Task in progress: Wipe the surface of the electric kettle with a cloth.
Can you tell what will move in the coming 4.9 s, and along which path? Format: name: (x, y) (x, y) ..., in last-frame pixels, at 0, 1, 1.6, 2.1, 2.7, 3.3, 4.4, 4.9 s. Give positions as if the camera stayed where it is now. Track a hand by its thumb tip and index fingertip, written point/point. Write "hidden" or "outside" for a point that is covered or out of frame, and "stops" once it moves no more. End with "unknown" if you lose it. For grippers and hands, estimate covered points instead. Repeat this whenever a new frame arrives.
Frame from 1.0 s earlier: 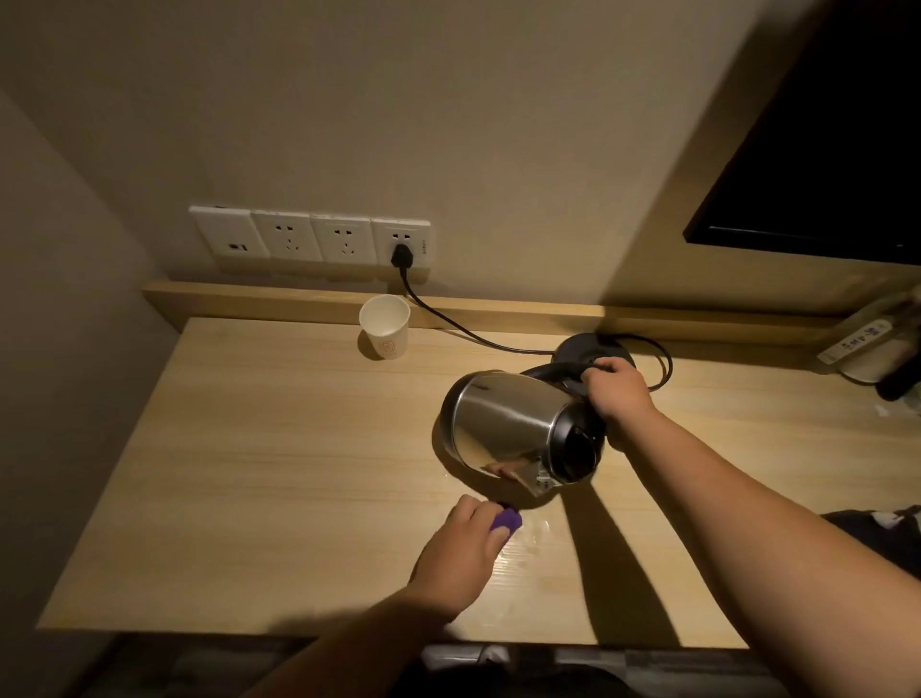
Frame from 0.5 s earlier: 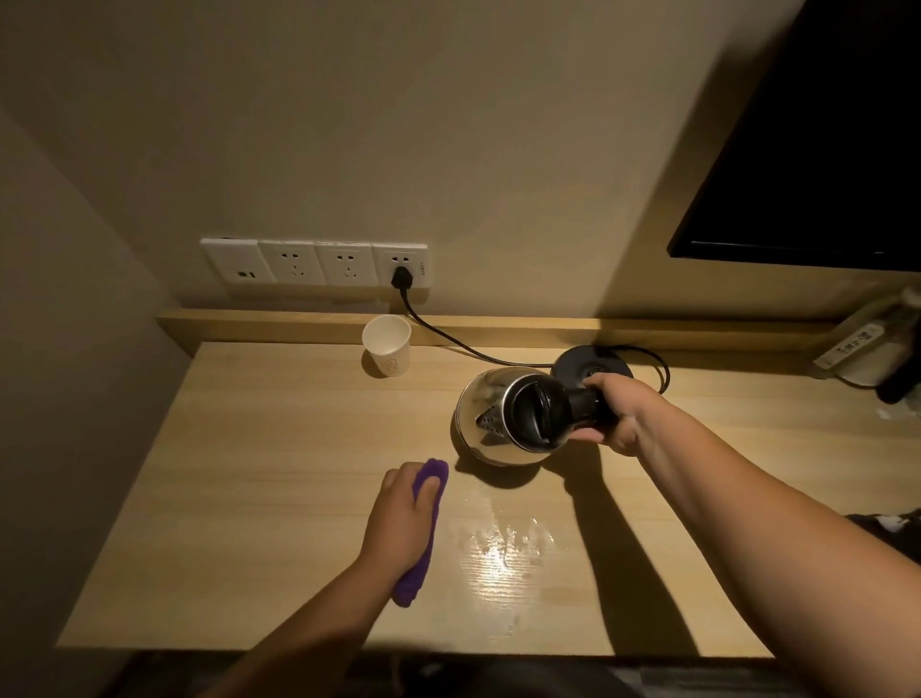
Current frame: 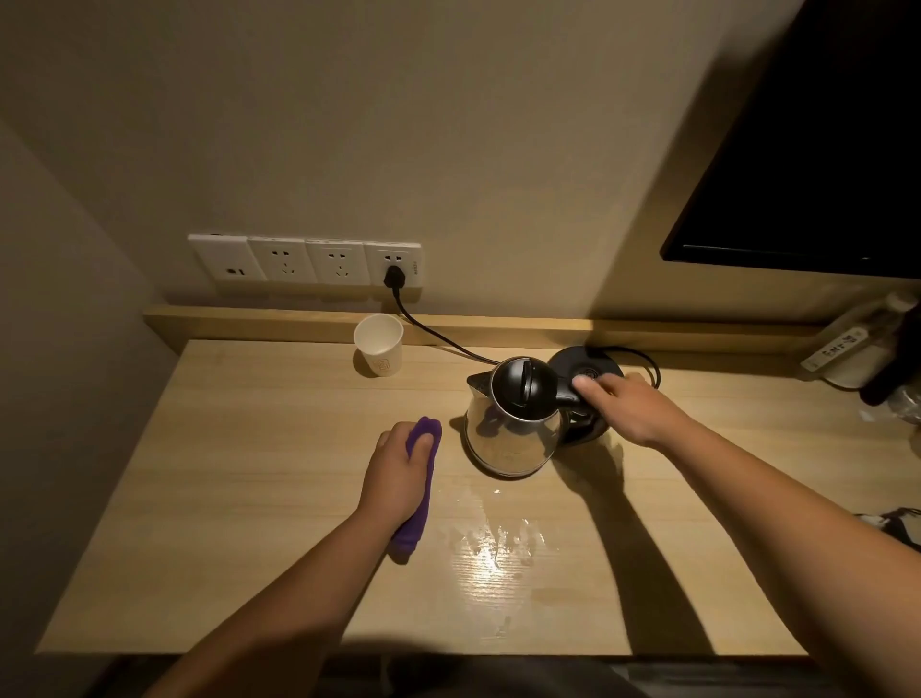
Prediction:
stainless steel electric kettle: (518, 414) (535, 432) (531, 429) (517, 430) (523, 421) (521, 407) (514, 403) (521, 410)
purple cloth: (417, 486) (531, 372) (505, 372) (455, 413) (477, 395) (501, 414) (469, 438) (506, 374)
left hand: (423, 432)/(420, 425) (532, 370)/(524, 353) (504, 367)/(496, 361) (470, 372)/(467, 373) (482, 407)/(473, 396) (515, 443)/(516, 417) (479, 487)/(504, 447) (524, 387)/(520, 366)
right hand: (574, 375)/(586, 398) (571, 450)/(571, 444) (566, 456)/(570, 443) (558, 461)/(564, 441) (562, 450)/(563, 438) (562, 434)/(561, 432) (585, 386)/(561, 416) (589, 386)/(565, 418)

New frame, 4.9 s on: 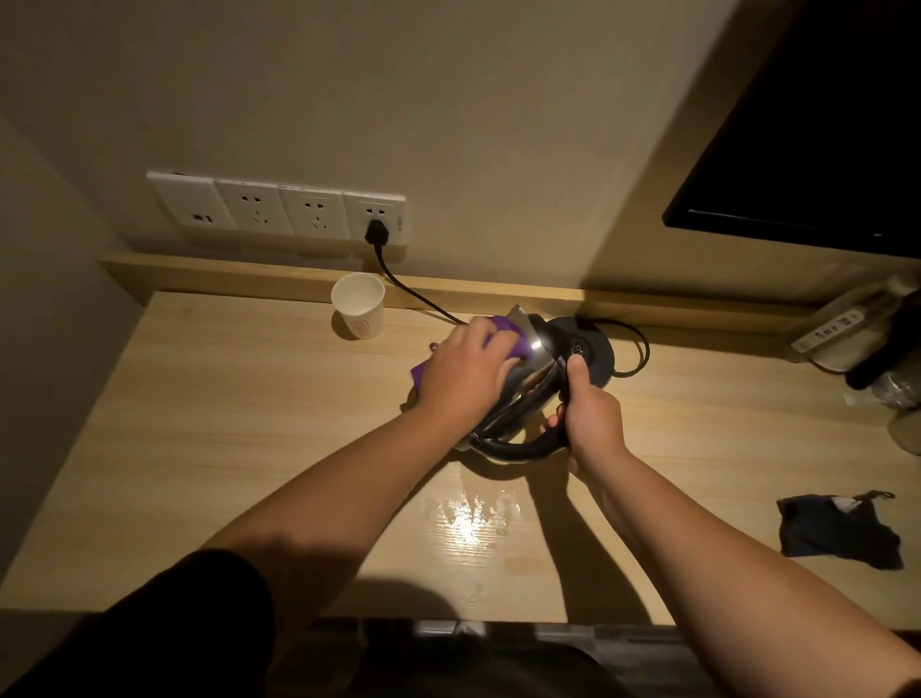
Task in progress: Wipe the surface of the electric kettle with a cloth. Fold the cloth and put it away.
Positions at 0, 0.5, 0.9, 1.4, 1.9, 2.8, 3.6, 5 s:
stainless steel electric kettle: (504, 380) (504, 373) (495, 386) (506, 380) (502, 374) (522, 388) (532, 398) (478, 401)
purple cloth: (489, 341) (443, 358) (412, 376) (447, 371) (468, 435) (392, 475) (397, 521) (303, 532)
left hand: (507, 356)/(505, 334) (440, 373)/(436, 357) (429, 337)/(427, 336) (448, 386)/(447, 369) (481, 454)/(485, 438) (401, 467)/(394, 462) (424, 462)/(434, 476) (275, 517)/(289, 506)
right hand: (576, 357)/(549, 390) (570, 354)/(546, 384) (572, 367)/(547, 393) (579, 363)/(556, 384) (576, 353)/(554, 381) (561, 364)/(569, 392) (486, 409)/(486, 352) (333, 527)/(334, 507)

